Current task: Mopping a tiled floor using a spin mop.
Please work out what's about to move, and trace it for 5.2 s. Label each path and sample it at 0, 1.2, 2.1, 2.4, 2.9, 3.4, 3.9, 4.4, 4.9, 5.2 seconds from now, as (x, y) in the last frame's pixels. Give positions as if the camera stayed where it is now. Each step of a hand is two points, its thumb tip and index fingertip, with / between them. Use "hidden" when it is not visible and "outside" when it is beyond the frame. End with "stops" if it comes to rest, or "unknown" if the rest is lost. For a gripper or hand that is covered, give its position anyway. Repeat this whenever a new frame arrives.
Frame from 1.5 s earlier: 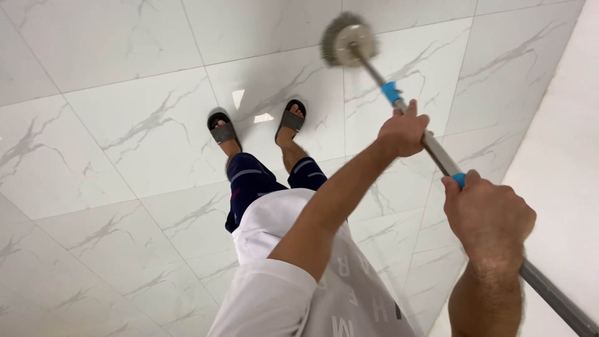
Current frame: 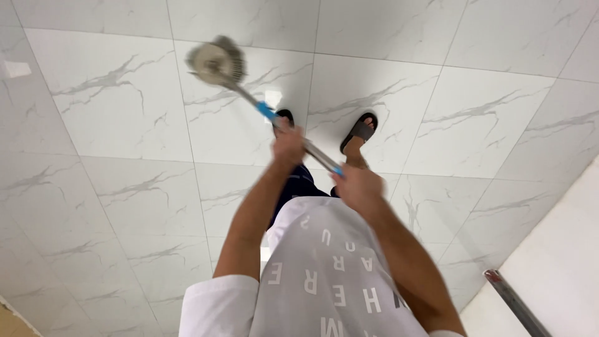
spin mop with metal handle and blue clamp: (266, 110) (215, 122) (353, 152) (314, 144) (407, 169) (219, 147) (375, 183) (218, 161) (419, 198) (388, 195)
left hand: (305, 143)/(297, 133) (253, 148)/(235, 129) (375, 191)/(369, 177) (344, 179)/(340, 166) (434, 216)/(430, 202) (258, 168)/(247, 160) (397, 227)/(399, 213) (251, 178)/(238, 166) (436, 234)/(430, 219) (402, 236)/(400, 218)
right hand: (333, 175)/(340, 171) (274, 174)/(286, 166) (408, 228)/(414, 221) (379, 206)/(384, 207) (458, 263)/(473, 261) (278, 199)/(289, 196) (412, 278)/(429, 285) (272, 208)/(280, 207) (456, 286)/(467, 293) (430, 284)/(440, 278)

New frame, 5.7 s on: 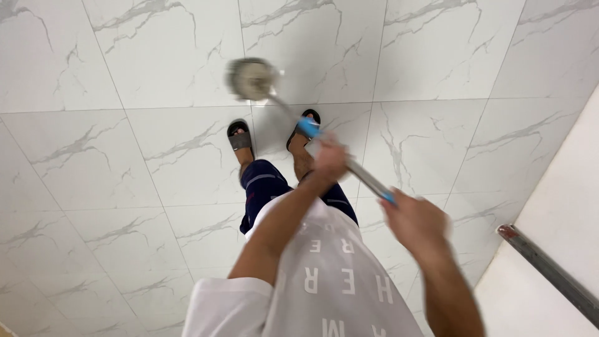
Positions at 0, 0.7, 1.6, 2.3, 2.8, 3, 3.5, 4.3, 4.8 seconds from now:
spin mop with metal handle and blue clamp: (309, 127) (203, 135) (254, 139) (320, 151) (166, 137) (185, 140) (398, 167) (372, 176) (242, 171)
left hand: (350, 159)/(344, 156) (247, 167)/(246, 157) (302, 181)/(300, 166) (355, 191)/(351, 180) (219, 158)/(200, 147) (233, 161)/(220, 150) (422, 209)/(418, 198) (403, 216)/(398, 204) (278, 195)/(277, 187)
right hand: (382, 202)/(392, 190) (258, 193)/(269, 194) (303, 223)/(320, 212) (344, 249)/(368, 243) (222, 187)/(233, 186) (244, 191)/(254, 190) (429, 262)/(445, 259) (419, 273)/(437, 271) (291, 242)/(300, 235)

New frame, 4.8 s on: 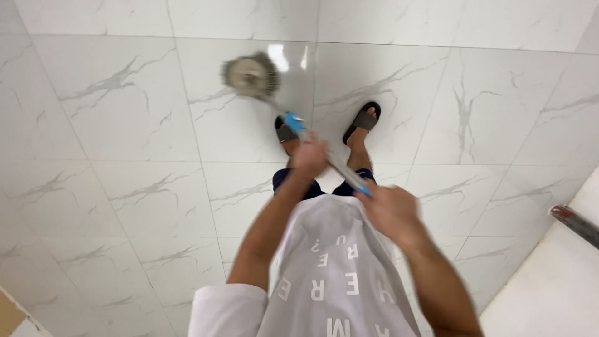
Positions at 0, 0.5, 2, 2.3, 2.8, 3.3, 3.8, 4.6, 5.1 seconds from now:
spin mop with metal handle and blue clamp: (294, 123) (343, 130) (419, 158) (285, 146) (449, 168) (255, 159) (373, 180) (311, 176) (301, 178)
left hand: (325, 157)/(323, 149) (382, 166)/(370, 157) (438, 203)/(431, 191) (310, 172)/(301, 158) (473, 209)/(461, 199) (284, 179)/(281, 175) (410, 218)/(398, 209) (347, 215)/(343, 198) (330, 205)/(323, 200)
right hand: (357, 195)/(366, 190) (409, 225)/(426, 214) (470, 256)/(481, 246) (348, 201)/(353, 197) (488, 264)/(505, 260) (311, 218)/(320, 217) (412, 279)/(431, 271) (364, 262)/(375, 251) (346, 259)/(359, 246)

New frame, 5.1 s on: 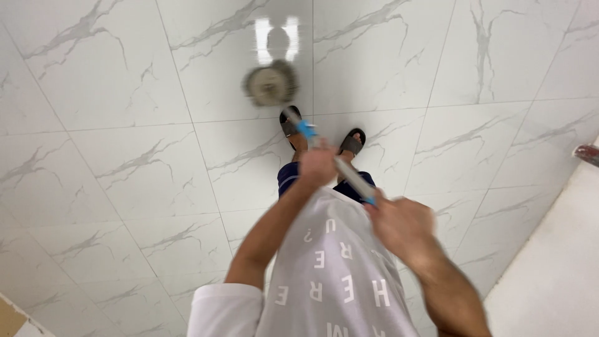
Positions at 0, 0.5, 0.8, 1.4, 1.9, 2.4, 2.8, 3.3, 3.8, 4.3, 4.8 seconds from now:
spin mop with metal handle and blue clamp: (306, 129) (272, 127) (459, 135) (299, 142) (448, 154) (243, 154) (370, 166) (255, 165) (349, 161) (384, 169) (376, 177)
left hand: (340, 161)/(332, 157) (306, 149)/(295, 133) (476, 173)/(466, 164) (323, 167)/(322, 154) (468, 196)/(470, 185) (278, 168)/(272, 162) (411, 197)/(399, 188) (291, 178)/(282, 173) (378, 183)/(373, 177) (402, 203)/(401, 191) (408, 213)/(398, 197)
right hand: (366, 206)/(378, 193) (346, 178)/(351, 175) (508, 221)/(520, 215) (368, 193)/(373, 192) (511, 248)/(525, 242) (307, 202)/(314, 198) (430, 260)/(449, 248) (317, 217)/(323, 211) (428, 231)/(431, 221) (446, 252)/(450, 237) (450, 259)/(457, 246)

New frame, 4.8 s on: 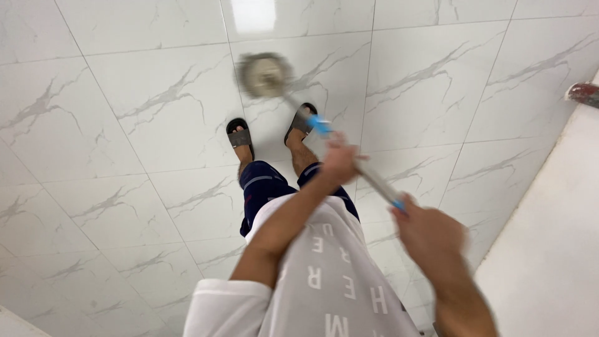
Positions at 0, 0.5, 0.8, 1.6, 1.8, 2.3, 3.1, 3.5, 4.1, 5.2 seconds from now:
spin mop with metal handle and blue clamp: (318, 125) (314, 47) outside outside outside outside outside outside outside outside
left hand: (365, 171)/(354, 154) (359, 108)/(349, 101) outside outside outside outside outside outside outside outside
right hand: (392, 212)/(405, 199) (353, 167)/(374, 151) outside unknown

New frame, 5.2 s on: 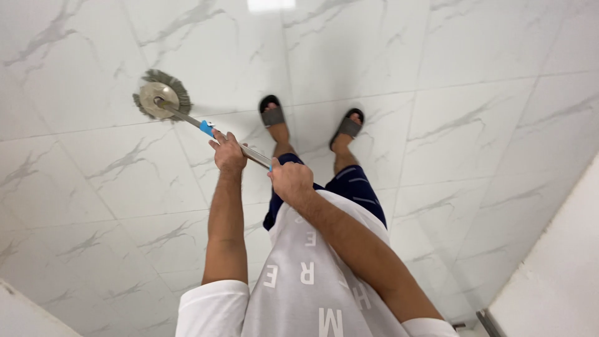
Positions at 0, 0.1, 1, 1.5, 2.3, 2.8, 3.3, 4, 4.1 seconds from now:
spin mop with metal handle and blue clamp: (208, 128) (252, 124) (320, 138) (471, 149) (228, 168) (265, 169) (270, 158) (259, 167) (254, 168)
left hand: (248, 146)/(229, 133) (285, 142)/(276, 133) (342, 162)/(333, 149) (492, 186)/(484, 177) (274, 189)/(274, 181) (301, 199)/(302, 191) (306, 194)/(307, 182) (289, 195)/(289, 186) (286, 196)/(284, 187)
right hand: (272, 173)/(280, 163) (321, 176)/(329, 165) (393, 188)/(396, 180) (520, 246)/(538, 239) (284, 236)/(295, 222) (303, 268)/(313, 254) (309, 259)/(323, 246) (300, 263)/(308, 239) (301, 266)/(309, 242)

